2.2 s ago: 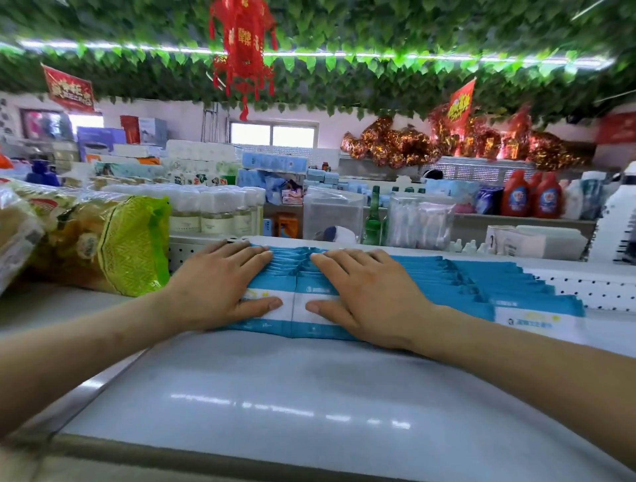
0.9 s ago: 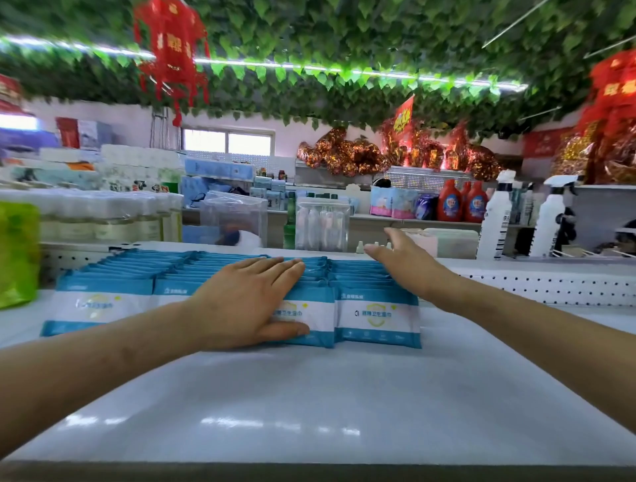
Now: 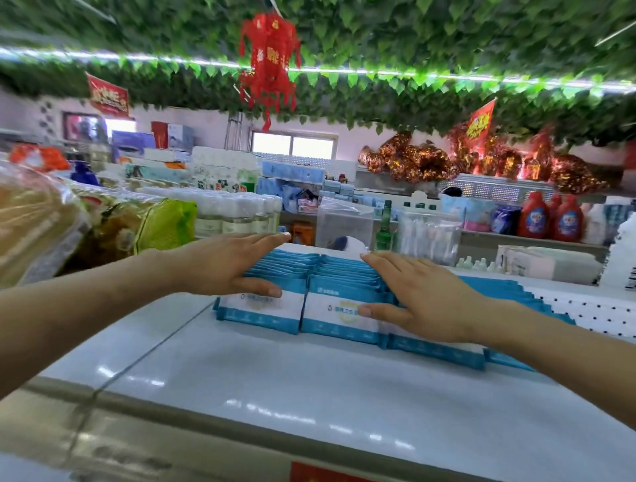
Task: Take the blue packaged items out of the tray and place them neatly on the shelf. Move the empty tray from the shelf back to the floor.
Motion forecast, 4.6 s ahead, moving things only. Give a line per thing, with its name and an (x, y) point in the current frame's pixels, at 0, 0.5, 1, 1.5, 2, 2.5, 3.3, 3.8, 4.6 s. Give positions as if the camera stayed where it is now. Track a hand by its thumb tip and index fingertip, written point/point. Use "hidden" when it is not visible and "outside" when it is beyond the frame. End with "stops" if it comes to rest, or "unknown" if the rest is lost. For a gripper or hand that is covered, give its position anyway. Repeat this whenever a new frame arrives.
left hand: (283, 292)/(293, 233) (262, 323)/(266, 254) (264, 325)/(272, 255) (263, 320)/(274, 255) (268, 321)/(279, 254) (296, 322)/(309, 252) (470, 351)/(460, 287) (451, 356)/(433, 286) unknown
right hand: (362, 308)/(364, 252) (298, 315)/(309, 259) (289, 312)/(303, 258) (282, 311)/(293, 256) (313, 304)/(324, 250) (372, 321)/(370, 263) (529, 360)/(506, 293) (544, 347)/(503, 278) unknown

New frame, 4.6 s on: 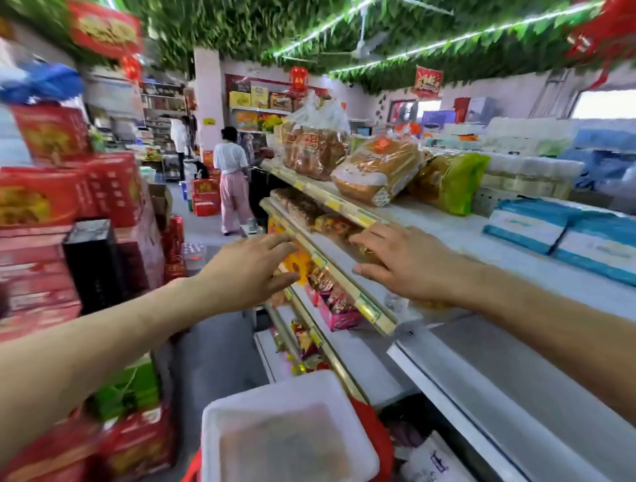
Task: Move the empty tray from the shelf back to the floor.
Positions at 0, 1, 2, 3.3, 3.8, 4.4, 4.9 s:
white plastic tray: (286, 442) (286, 450) (228, 376) hidden hidden hidden hidden
left hand: (298, 274)/(294, 246) outside/(204, 456) (72, 442)/(50, 392) unknown
right hand: (354, 266)/(352, 239) (351, 433)/(343, 399) (299, 325)/(290, 299) unknown

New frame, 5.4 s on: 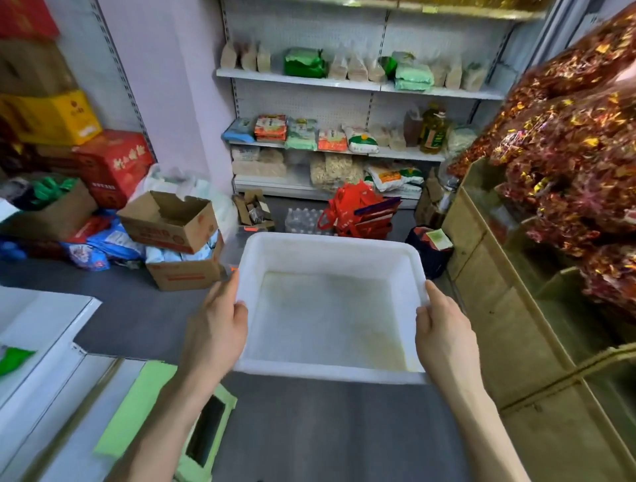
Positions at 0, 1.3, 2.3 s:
white plastic tray: (329, 308) (314, 179) (314, 229)
left hand: (237, 302)/(235, 268) (283, 190)/(282, 177) (294, 230)/(297, 227)
right hand: (426, 308)/(433, 278) (341, 179)/(344, 177) (334, 236)/(335, 230)

